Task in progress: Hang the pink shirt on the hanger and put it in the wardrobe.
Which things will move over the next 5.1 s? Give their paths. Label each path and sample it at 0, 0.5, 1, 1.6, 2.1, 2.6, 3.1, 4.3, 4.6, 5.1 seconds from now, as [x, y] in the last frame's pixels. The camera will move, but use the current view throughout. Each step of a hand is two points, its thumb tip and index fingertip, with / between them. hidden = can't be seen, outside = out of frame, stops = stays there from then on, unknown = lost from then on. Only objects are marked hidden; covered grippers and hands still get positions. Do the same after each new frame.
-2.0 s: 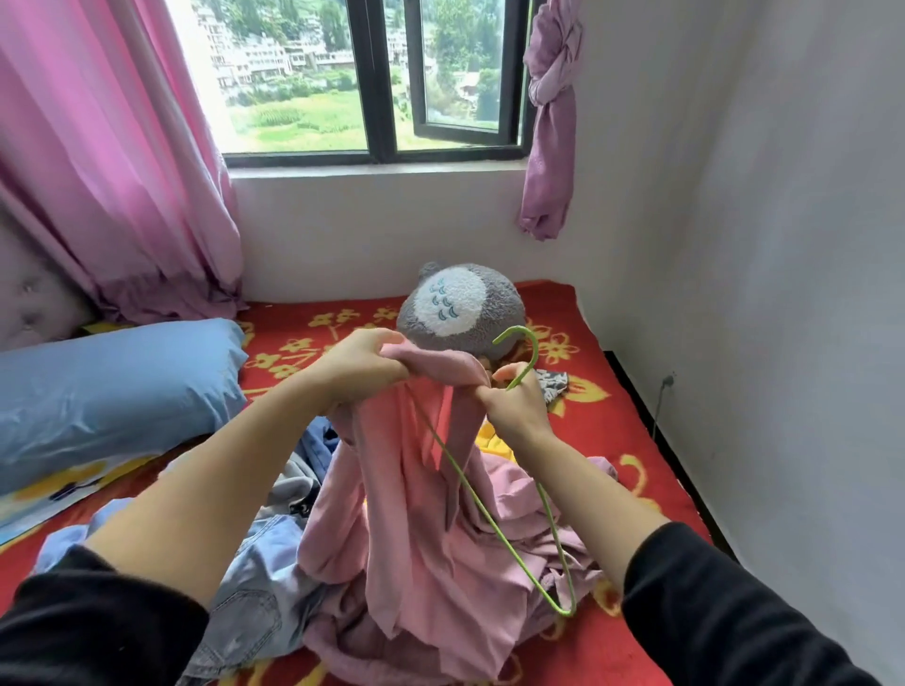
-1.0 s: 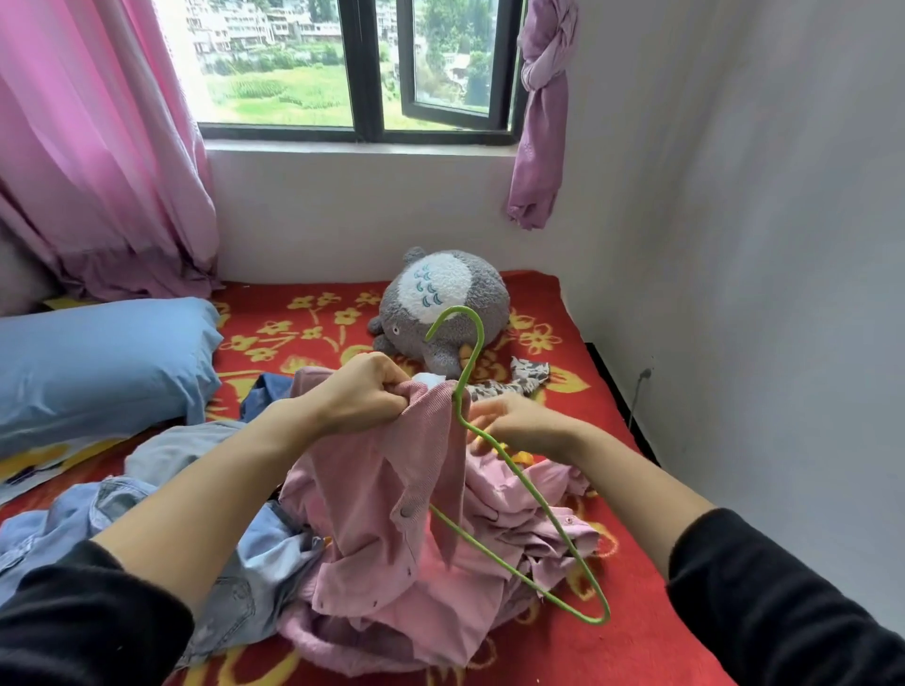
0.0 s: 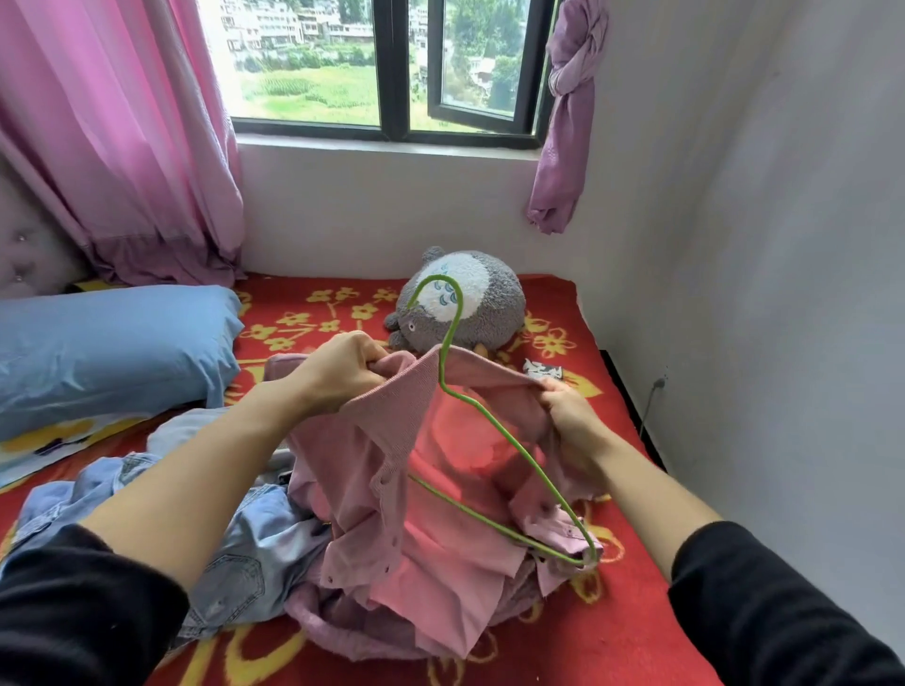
pink button-up shirt: [424, 495] [434, 491] [442, 451] [279, 460] hidden hidden hidden hidden hidden hidden
green hanger: [460, 431] [464, 401] [419, 243] outside hidden hidden hidden hidden hidden hidden
left hand: [400, 378]/[355, 376] [388, 378]/[382, 386] [383, 337]/[365, 359] outside unknown
right hand: [529, 401]/[513, 388] [549, 402]/[572, 407] [492, 239]/[455, 240] [302, 29]/[298, 77] unknown

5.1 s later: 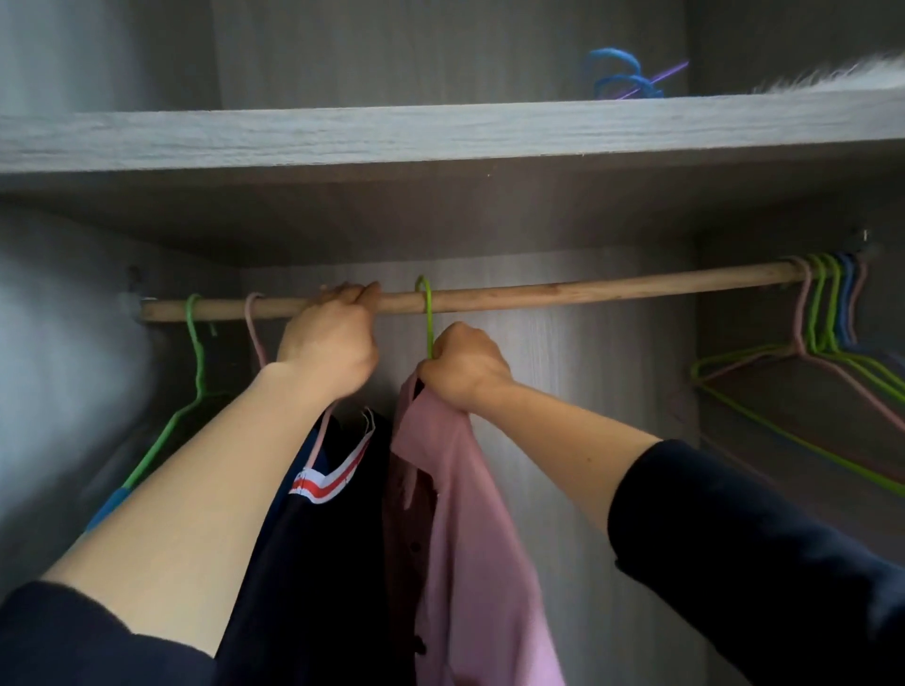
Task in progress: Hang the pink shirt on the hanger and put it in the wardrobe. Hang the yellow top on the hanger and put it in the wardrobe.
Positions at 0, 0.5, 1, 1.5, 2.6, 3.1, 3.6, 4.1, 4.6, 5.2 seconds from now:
pink button-up shirt: [460, 545] [442, 531] [442, 531] [442, 531] hidden hidden hidden hidden hidden hidden
green hanger: [430, 339] [424, 349] [418, 359] hidden hidden hidden hidden hidden hidden hidden
pink hanger: [820, 375] [820, 375] [852, 435] [803, 430] hidden hidden hidden hidden hidden hidden
left hand: [358, 327]/[372, 272] [473, 274]/[471, 283] [654, 314]/[639, 269] [654, 321]/[633, 268] unknown
right hand: [428, 366]/[441, 369] [544, 356]/[545, 370] [815, 362]/[797, 340] [765, 330]/[776, 330] unknown

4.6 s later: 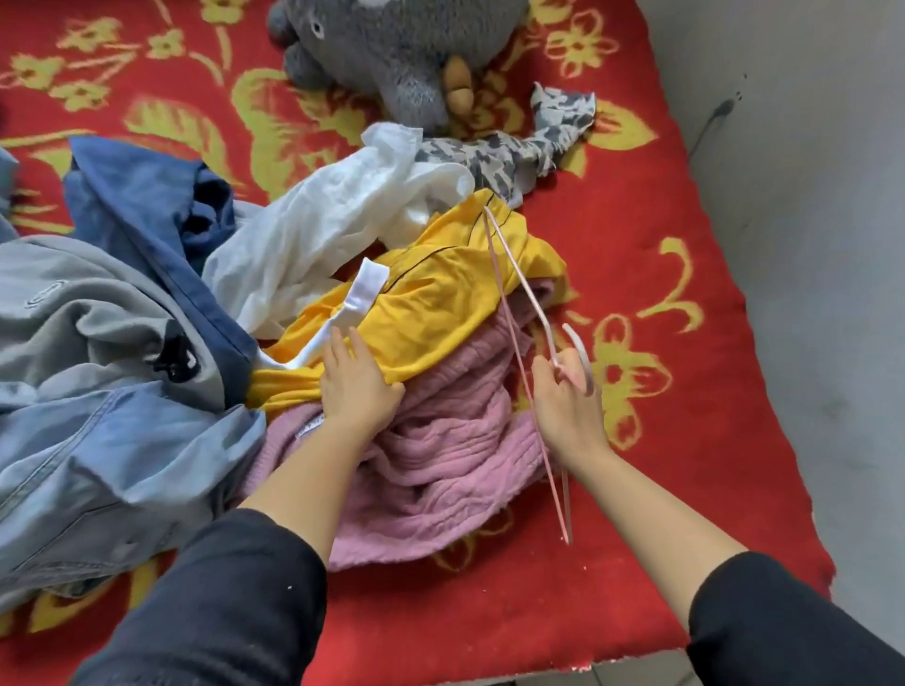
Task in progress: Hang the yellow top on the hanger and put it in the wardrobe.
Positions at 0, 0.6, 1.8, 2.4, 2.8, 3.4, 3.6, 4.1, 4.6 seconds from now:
pink hanger: [540, 368] [503, 366] [625, 473] hidden hidden hidden hidden hidden hidden
yellow polo top: [417, 304] [401, 301] [247, 454] [706, 214] [506, 391] [285, 581] hidden [426, 482] hidden
left hand: [399, 380]/[349, 328] [410, 398]/[403, 411] unknown
right hand: [547, 359]/[548, 383] [453, 330]/[453, 375] [312, 328]/[550, 404] unknown

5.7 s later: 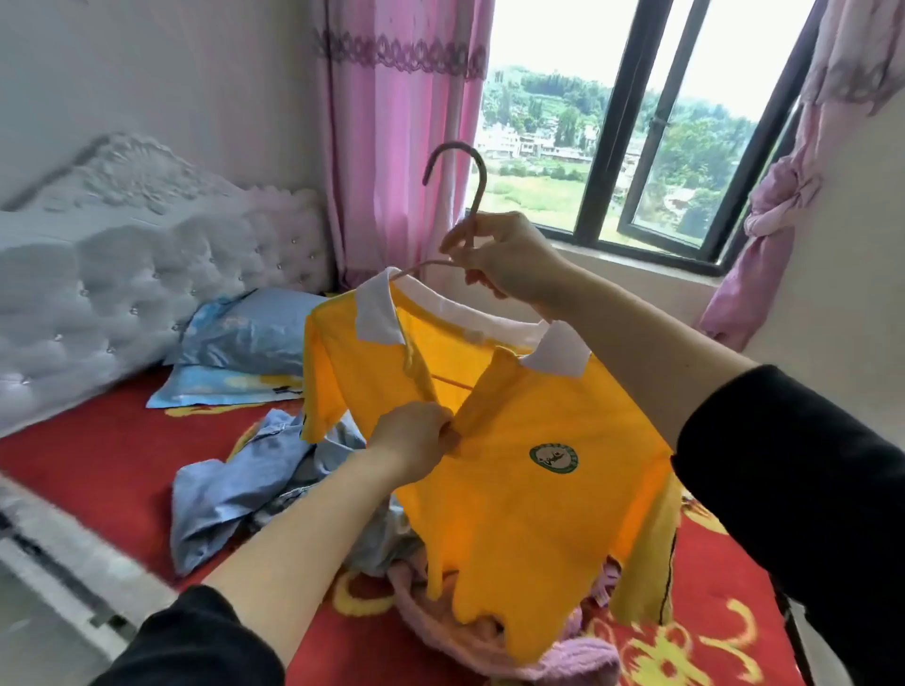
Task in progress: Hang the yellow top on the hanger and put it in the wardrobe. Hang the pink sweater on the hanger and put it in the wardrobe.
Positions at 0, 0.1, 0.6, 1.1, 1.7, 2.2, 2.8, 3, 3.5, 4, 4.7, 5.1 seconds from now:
pink hanger: [460, 276] [405, 266] outside hidden hidden hidden hidden hidden hidden hidden hidden hidden
yellow polo top: [502, 467] [475, 471] [193, 506] outside outside outside hidden hidden hidden hidden hidden hidden
left hand: [455, 424]/[442, 442] [407, 440]/[395, 458] outside unknown
right hand: [452, 250]/[446, 251] [402, 241]/[393, 237] outside unknown

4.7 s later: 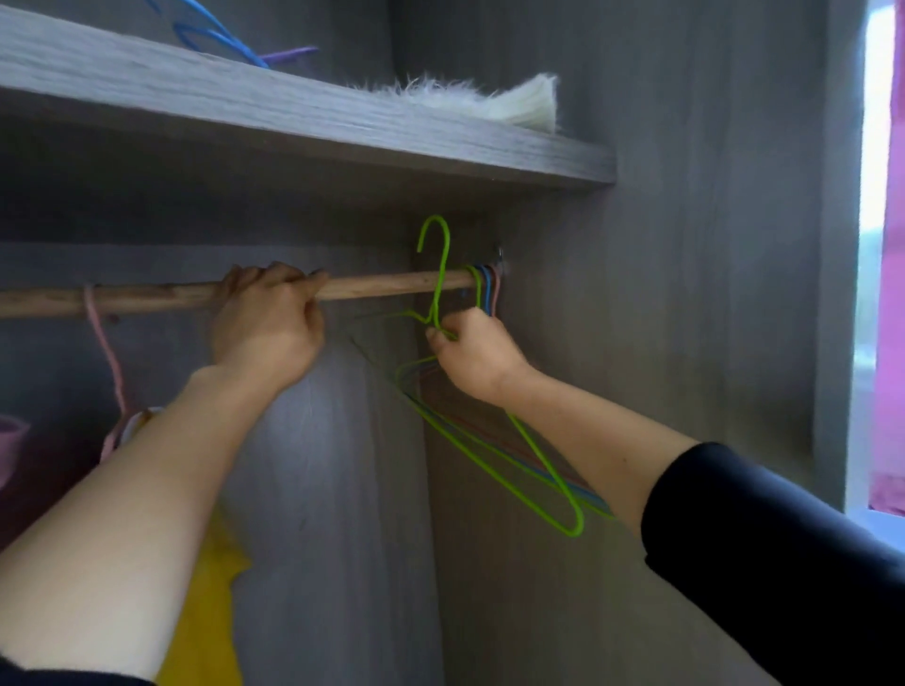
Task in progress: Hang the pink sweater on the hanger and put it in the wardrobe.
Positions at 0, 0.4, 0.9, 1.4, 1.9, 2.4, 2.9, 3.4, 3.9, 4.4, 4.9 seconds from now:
green hanger: [467, 410] [540, 525] outside hidden hidden hidden hidden hidden hidden hidden hidden
left hand: [309, 301]/[318, 267] [414, 372]/[394, 321] outside unknown
right hand: [431, 328]/[454, 355] [504, 451]/[515, 464] outside unknown

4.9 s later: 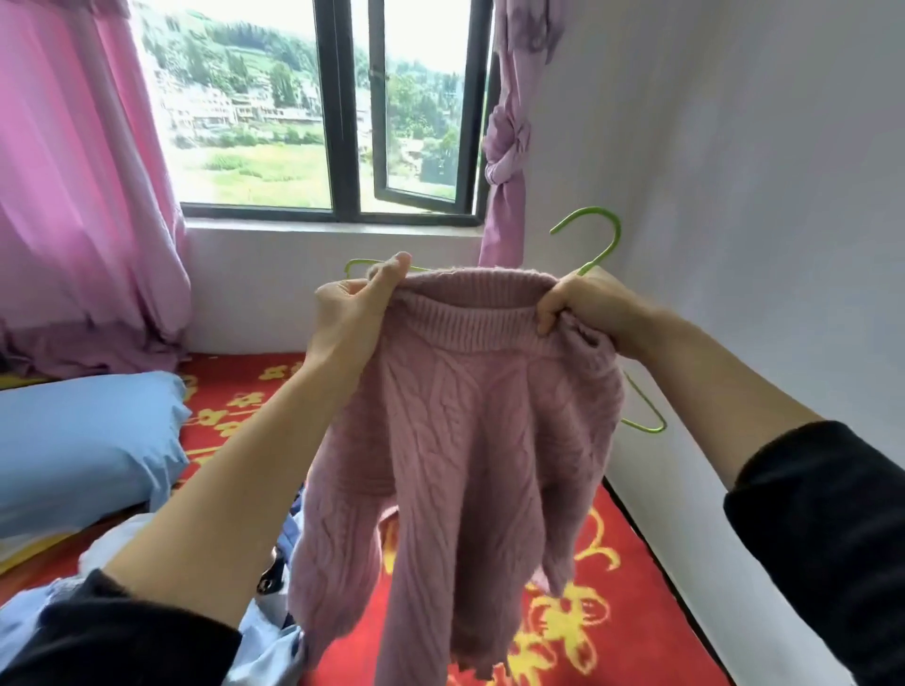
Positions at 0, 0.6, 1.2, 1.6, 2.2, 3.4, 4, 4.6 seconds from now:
green hanger: [580, 290] [508, 416] [531, 315] [478, 354] [501, 430] [495, 348] [192, 555] hidden
pink knit sweater: [460, 453] [465, 552] [471, 557] [468, 556] [452, 543] [471, 527] outside hidden
left hand: [408, 254]/[381, 308] [376, 457]/[381, 464] [422, 413]/[425, 425] [420, 412]/[429, 416] [359, 413]/[374, 404] [350, 411]/[358, 391] outside unknown
right hand: [544, 334]/[548, 322] [485, 449]/[501, 443] [557, 281]/[556, 313] [510, 349]/[524, 373] [518, 424]/[529, 432] [469, 334]/[507, 361] [95, 535]/[128, 595] unknown

